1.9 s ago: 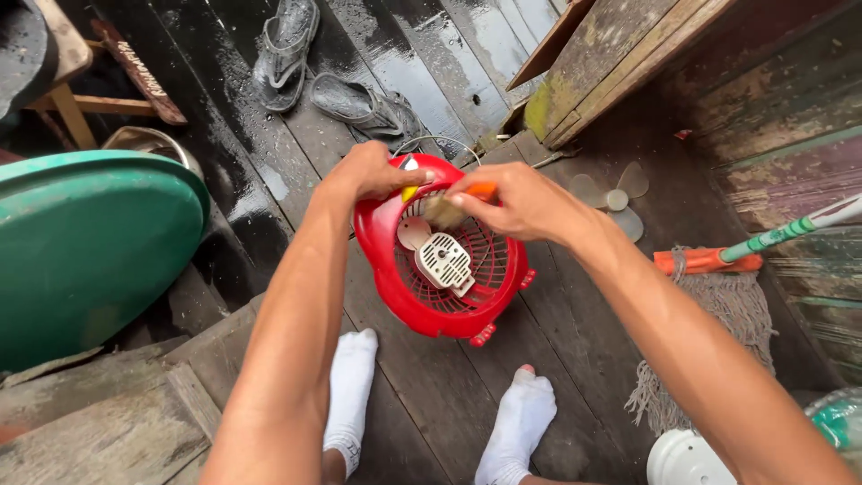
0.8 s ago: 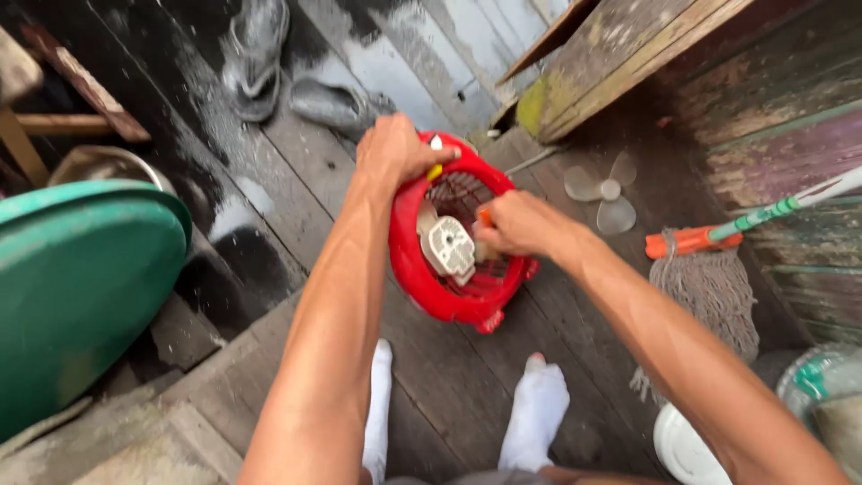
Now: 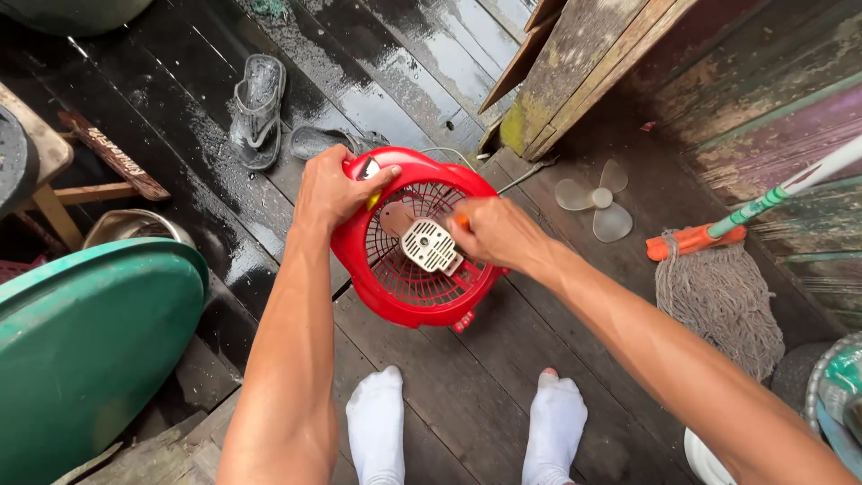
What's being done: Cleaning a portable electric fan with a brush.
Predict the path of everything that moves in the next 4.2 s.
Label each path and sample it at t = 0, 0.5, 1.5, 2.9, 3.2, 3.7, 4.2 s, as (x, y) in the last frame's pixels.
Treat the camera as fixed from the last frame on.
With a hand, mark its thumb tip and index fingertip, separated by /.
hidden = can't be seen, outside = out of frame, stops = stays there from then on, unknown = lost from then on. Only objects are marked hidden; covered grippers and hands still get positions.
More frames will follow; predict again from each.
red portable fan: (419, 242) (421, 235) (417, 210) (428, 201) (415, 190) (383, 185) (352, 173)
orange-handled paintbrush: (459, 224) (465, 230) (470, 202) (446, 203) (442, 203) (432, 182) (486, 116)
left hand: (394, 170)/(350, 174) (402, 165)/(355, 162) (418, 141)/(362, 137) (454, 151)/(407, 126) (431, 136)/(381, 117) (370, 138)/(321, 131) (350, 139)/(312, 129)
right hand: (451, 227)/(460, 226) (454, 217)/(466, 230) (469, 192)/(470, 193) (442, 222)/(461, 217) (439, 204)/(441, 201) (436, 182)/(435, 180) (497, 140)/(502, 113)

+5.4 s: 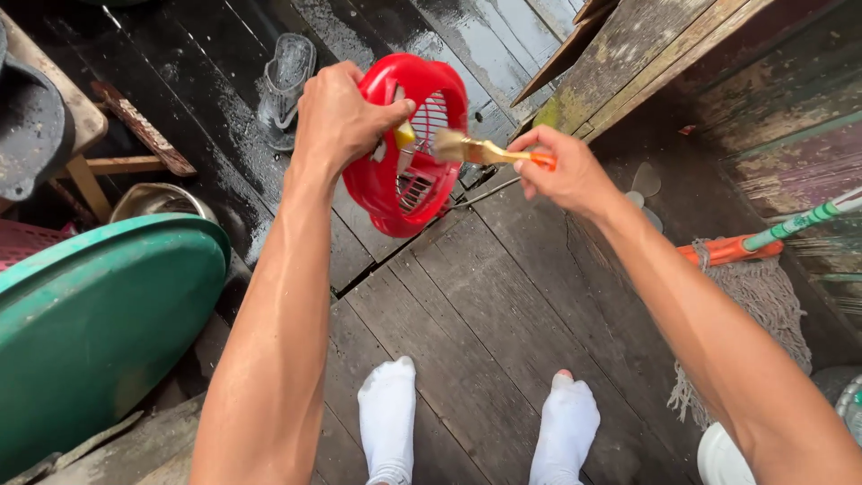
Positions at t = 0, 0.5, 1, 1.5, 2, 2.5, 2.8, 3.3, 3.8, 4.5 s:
red portable fan: (407, 145) (468, 169) (470, 187) (468, 180) (465, 179) (467, 178) (462, 175) (460, 178) (455, 173) (443, 178)
orange-handled paintbrush: (493, 154) (482, 185) (500, 172) (518, 187) hidden hidden hidden hidden hidden (546, 185)
left hand: (409, 102)/(370, 103) (492, 136)/(453, 113) (504, 142)/(470, 114) (521, 156)/(489, 122) (518, 157)/(488, 126) (520, 161)/(491, 128) (506, 159)/(486, 131) (514, 160)/(485, 130) (515, 174)/(490, 142) (488, 161)/(455, 128)
right hand: (519, 162)/(514, 151) (486, 198)/(480, 189) (501, 178)/(502, 172) (502, 188)/(505, 185) (494, 184)/(497, 186) (467, 208)/(468, 183) (473, 199)/(473, 182) (471, 195)/(468, 175) (528, 196)/(534, 196) (558, 173)/(556, 179)

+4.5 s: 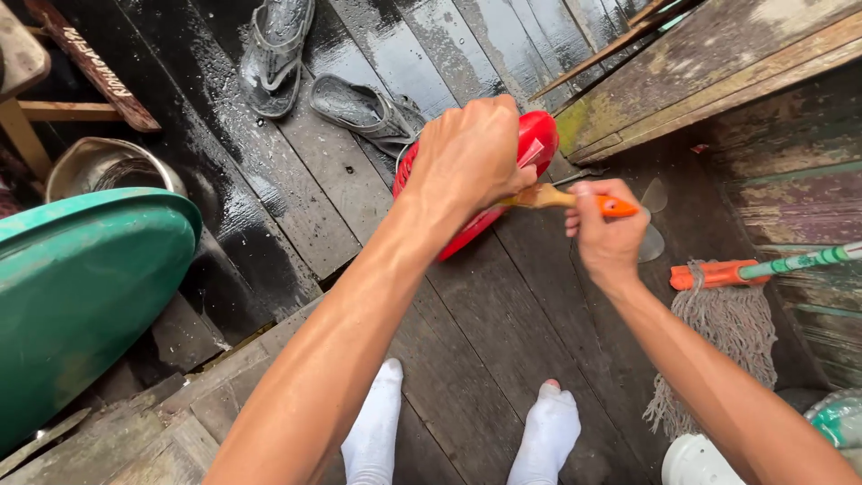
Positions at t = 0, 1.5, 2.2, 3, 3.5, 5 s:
red portable fan: (474, 182) (502, 113) (508, 144) (439, 164) (440, 168) (421, 151)
orange-handled paintbrush: (566, 199) hidden hidden (669, 21) hidden (545, 10)
left hand: (527, 172)/(496, 129) (462, 243)/(481, 244) (408, 50)/(412, 112) (411, 59)/(373, 132) (412, 79)/(382, 129) (346, 72)/(355, 134)
right hand: (581, 189)/(576, 195) (621, 108)/(575, 98) (628, 108)/(584, 105) (684, 32)/outside outside (545, 50)/(556, 23)

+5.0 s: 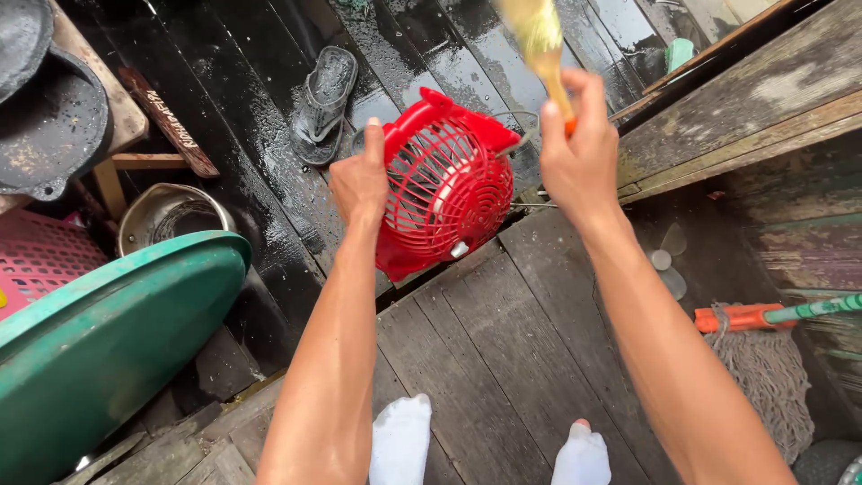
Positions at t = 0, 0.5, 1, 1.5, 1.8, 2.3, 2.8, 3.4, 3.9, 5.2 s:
red portable fan: (442, 186) (485, 188) (490, 181) (486, 168) (495, 138) (542, 139) (531, 190) (512, 158) (534, 151) (477, 151)
orange-handled paintbrush: (550, 67) outside (592, 86) (614, 164) (645, 80) (657, 58) (630, 185) (533, 216) (541, 209) (657, 204)
left hand: (374, 122)/(382, 173) (448, 123)/(433, 167) (438, 109)/(424, 160) (377, 119)/(420, 143) (406, 113)/(446, 130) (491, 168)/(461, 105) (546, 208)/(521, 156) (490, 199)/(509, 156) (508, 195)/(518, 150) (431, 107)/(412, 104)
right hand: (551, 101)/(561, 77) outside outside (599, 178)/(561, 192) (606, 106)/(562, 111) (611, 31)/(595, 48) (629, 217)/(610, 221) (529, 231)/(529, 220) (535, 205)/(541, 197) (670, 190)/(669, 187)

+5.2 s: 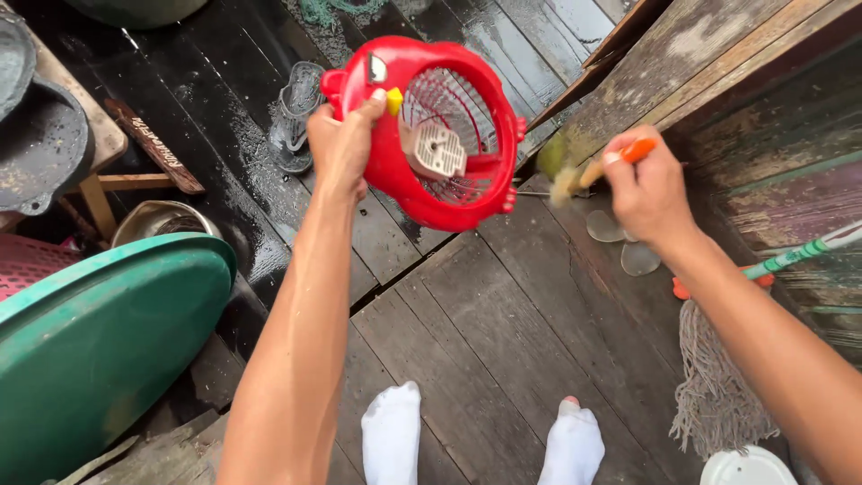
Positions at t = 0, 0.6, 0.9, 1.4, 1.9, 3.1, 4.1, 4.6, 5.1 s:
red portable fan: (428, 135) (452, 140) (503, 166) (544, 213) (558, 197) (572, 190) (573, 191) (557, 195) (518, 192)
orange-handled paintbrush: (599, 168) (550, 208) (589, 171) (626, 239) (646, 234) (673, 216) (659, 234) (615, 240) (561, 247)
left hand: (378, 95)/(363, 97) (433, 86)/(428, 106) (424, 67)/(441, 98) (470, 144)/(487, 185) (504, 155)/(489, 174) (503, 148)/(502, 176) (512, 156)/(510, 171) (512, 131)/(498, 169) (503, 120)/(501, 155)
right hand: (608, 153)/(609, 151) (477, 215)/(500, 173) (534, 192)/(539, 164) (574, 210)/(571, 199) (610, 177)/(599, 185) (658, 145)/(650, 171) (667, 158)/(651, 179) (639, 170)/(628, 204) (501, 248)/(535, 244)

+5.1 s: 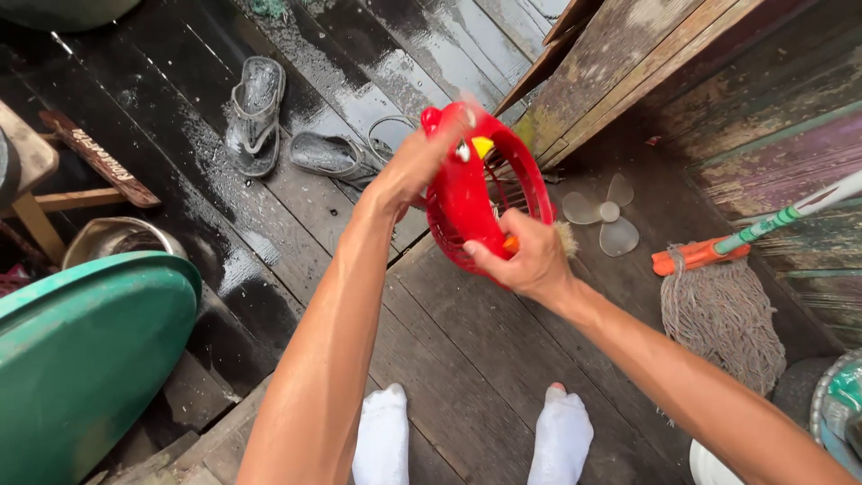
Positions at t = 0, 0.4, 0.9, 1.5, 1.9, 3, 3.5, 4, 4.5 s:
red portable fan: (485, 189) (460, 203) (445, 210) (459, 216) stops
orange-handled paintbrush: (532, 242) (560, 165) (502, 208) (505, 175) (489, 194) (506, 232) (519, 227) (526, 211) (522, 224)
left hand: (463, 116)/(467, 151) (424, 148)/(416, 133) (396, 159)/(392, 143) (407, 163)/(405, 152) (417, 163)/(415, 152) (413, 170)/(414, 162) (423, 173)/(421, 160) (418, 174)/(416, 165) (414, 173)/(414, 163)
right hand: (472, 248)/(506, 241) (565, 109)/(559, 113) (488, 204)/(501, 201) (506, 171)/(510, 172) (497, 199)/(503, 198) (520, 211)/(519, 222) (538, 197)/(532, 206) stops

